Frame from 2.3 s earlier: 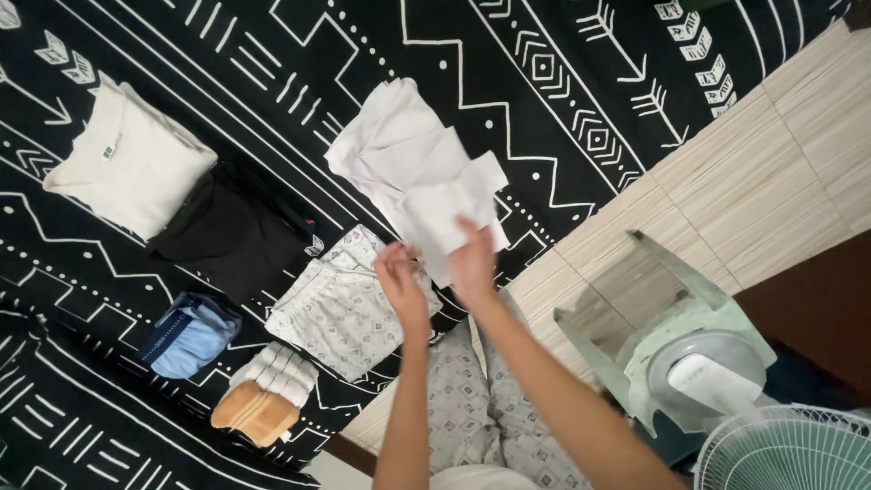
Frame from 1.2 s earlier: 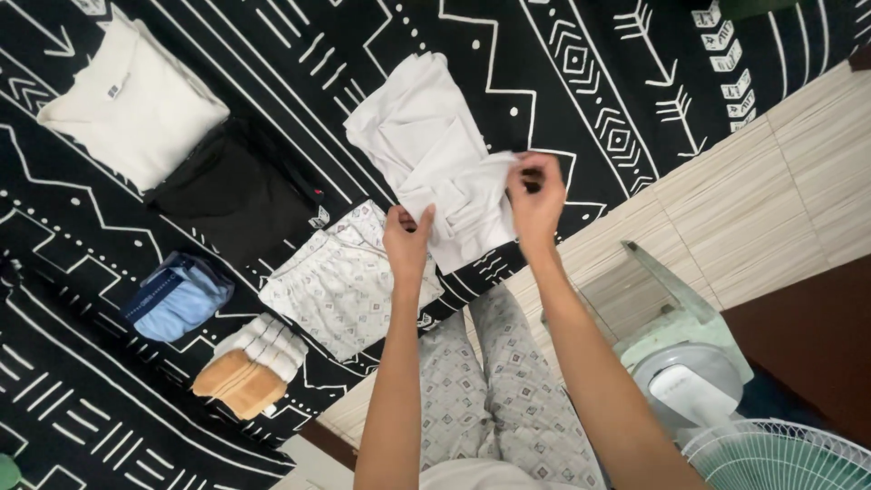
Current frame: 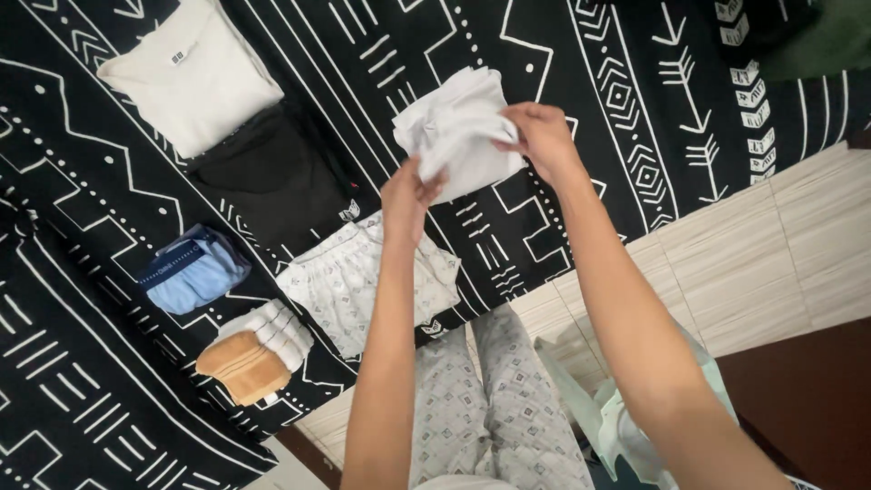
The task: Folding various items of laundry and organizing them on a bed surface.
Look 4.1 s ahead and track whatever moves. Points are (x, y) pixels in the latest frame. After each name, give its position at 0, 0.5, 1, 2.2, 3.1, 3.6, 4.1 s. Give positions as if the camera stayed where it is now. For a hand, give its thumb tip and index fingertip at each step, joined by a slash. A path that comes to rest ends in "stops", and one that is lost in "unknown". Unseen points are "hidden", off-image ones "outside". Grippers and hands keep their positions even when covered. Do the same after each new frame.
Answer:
white garment: (459, 133) (439, 110) (398, 165) (219, 25) outside hidden hidden
left hand: (411, 157)/(426, 162) (415, 114)/(393, 130) (418, 133)/(443, 133) (293, 63)/(293, 64) outside (109, 8)/outside (332, 57)/(301, 20)
right hand: (509, 113)/(500, 115) (481, 97)/(514, 86) (405, 219)/(412, 196) (367, 47)/(378, 38) outside outside outside

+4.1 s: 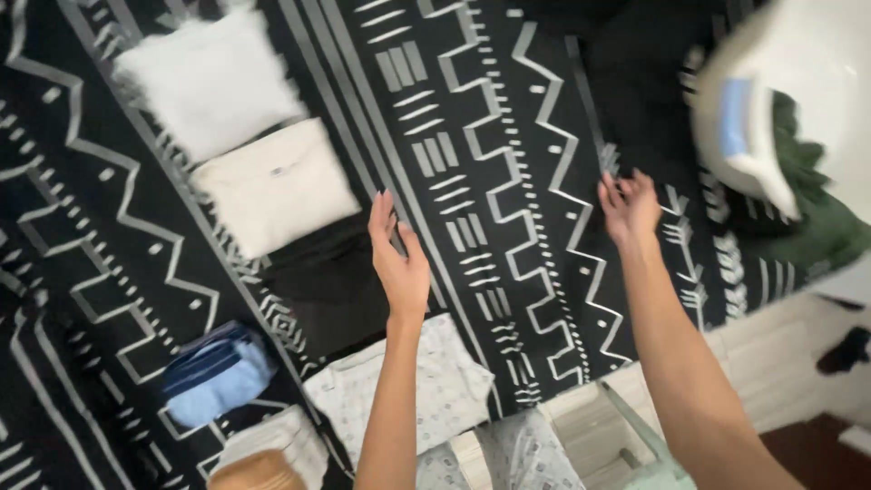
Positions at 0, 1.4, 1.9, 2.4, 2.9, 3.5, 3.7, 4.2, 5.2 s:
olive green T-shirt: (817, 211) (753, 410) outside outside outside outside outside outside outside
right hand: (637, 172)/(629, 177) outside unknown

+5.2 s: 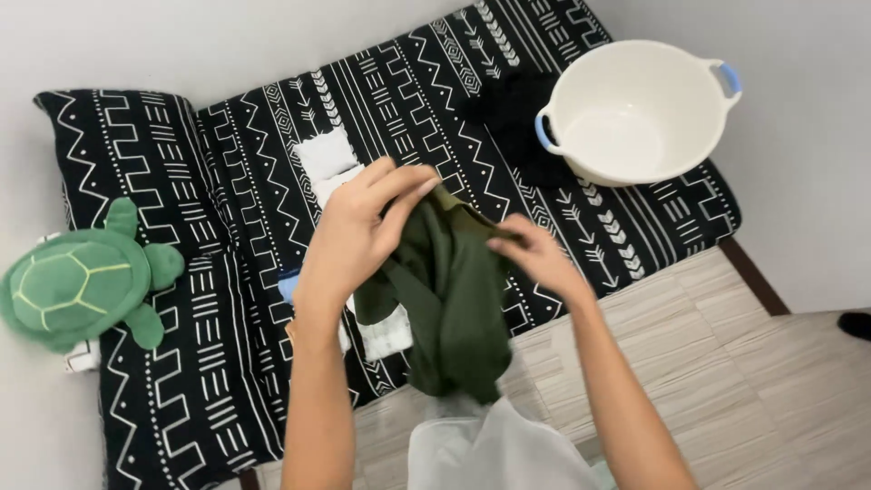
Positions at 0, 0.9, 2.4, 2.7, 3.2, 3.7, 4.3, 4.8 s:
olive green T-shirt: (446, 297) (495, 167) (479, 222) (461, 234) (472, 264) (470, 265) (479, 272) (479, 197)
left hand: (425, 188)/(429, 171) (367, 171)/(361, 175) (404, 278)/(386, 281) (408, 259)/(401, 263) (419, 239)/(414, 245) (417, 239)/(413, 243) (483, 235)/(473, 236) (440, 158)/(433, 164)
right hand: (490, 247)/(490, 237) (573, 130)/(566, 119) (590, 272)/(588, 263) (570, 266)/(571, 265) (508, 223)/(519, 225) (498, 214)/(508, 212) (510, 309)/(511, 315) (555, 200)/(557, 212)

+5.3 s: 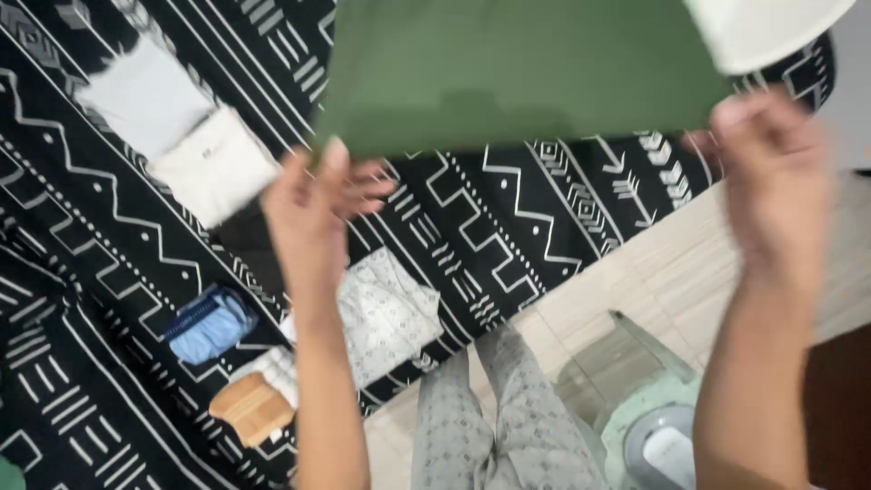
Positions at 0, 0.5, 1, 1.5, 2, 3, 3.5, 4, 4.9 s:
olive green T-shirt: (517, 75) (460, 182) (468, 196) (474, 187) (467, 187) (464, 185) (463, 202) (448, 184) (453, 164)
left hand: (337, 154)/(345, 140) (407, 293)/(409, 291) (421, 282)/(406, 277) (441, 167)/(438, 145) (435, 146)/(433, 140) (403, 249)/(390, 255) (426, 305)/(422, 312) (392, 261)/(390, 251) (406, 182)/(390, 162)
right hand: (723, 117)/(724, 123) (564, 256)/(565, 263) (561, 242)/(567, 231) (507, 164)/(513, 151) (517, 159)/(524, 159) (564, 220)/(583, 215) (555, 269)/(556, 271) (548, 201)/(549, 192) (495, 171)/(488, 142)

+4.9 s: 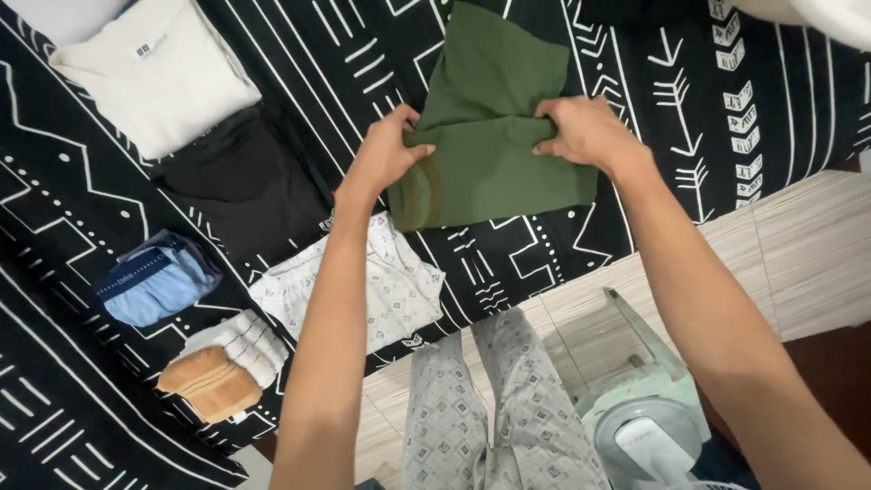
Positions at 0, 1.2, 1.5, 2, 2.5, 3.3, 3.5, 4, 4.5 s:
olive green T-shirt: (493, 136) (513, 203) (513, 199) (459, 196) (455, 177) (395, 244) (384, 239) (358, 233) (346, 238)
left hand: (430, 147)/(414, 117) (452, 243)/(431, 234) (443, 193)/(424, 187) (415, 185)/(414, 175) (445, 187)/(432, 174) (391, 221)/(373, 213) (369, 221)/(354, 217) (357, 216)/(352, 211) (342, 209)/(342, 207)
right hand: (541, 154)/(541, 114) (580, 218)/(601, 219) (584, 193)/(591, 183) (419, 235)/(434, 182) (460, 233)/(467, 179) (440, 205)/(454, 202) (451, 185)/(452, 191) (410, 198)/(422, 201) (415, 176)/(412, 180)

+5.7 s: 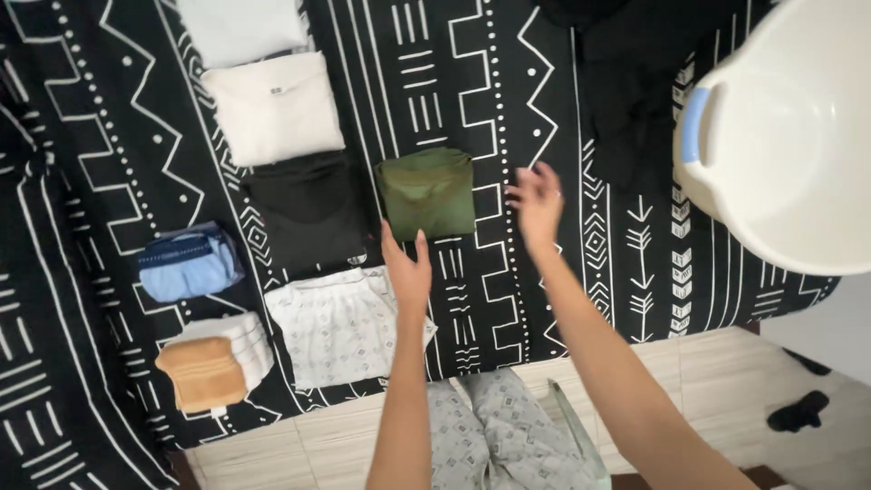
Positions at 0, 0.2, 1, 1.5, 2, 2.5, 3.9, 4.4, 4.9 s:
black pants: (633, 88) (633, 88) (639, 149) hidden hidden hidden hidden hidden hidden
left hand: (424, 234)/(386, 220) (447, 244)/(412, 227) (568, 259)/(563, 248) outside unknown
right hand: (523, 176)/(531, 165) (600, 172)/(588, 171) (557, 379)/(551, 398) outside outside unknown

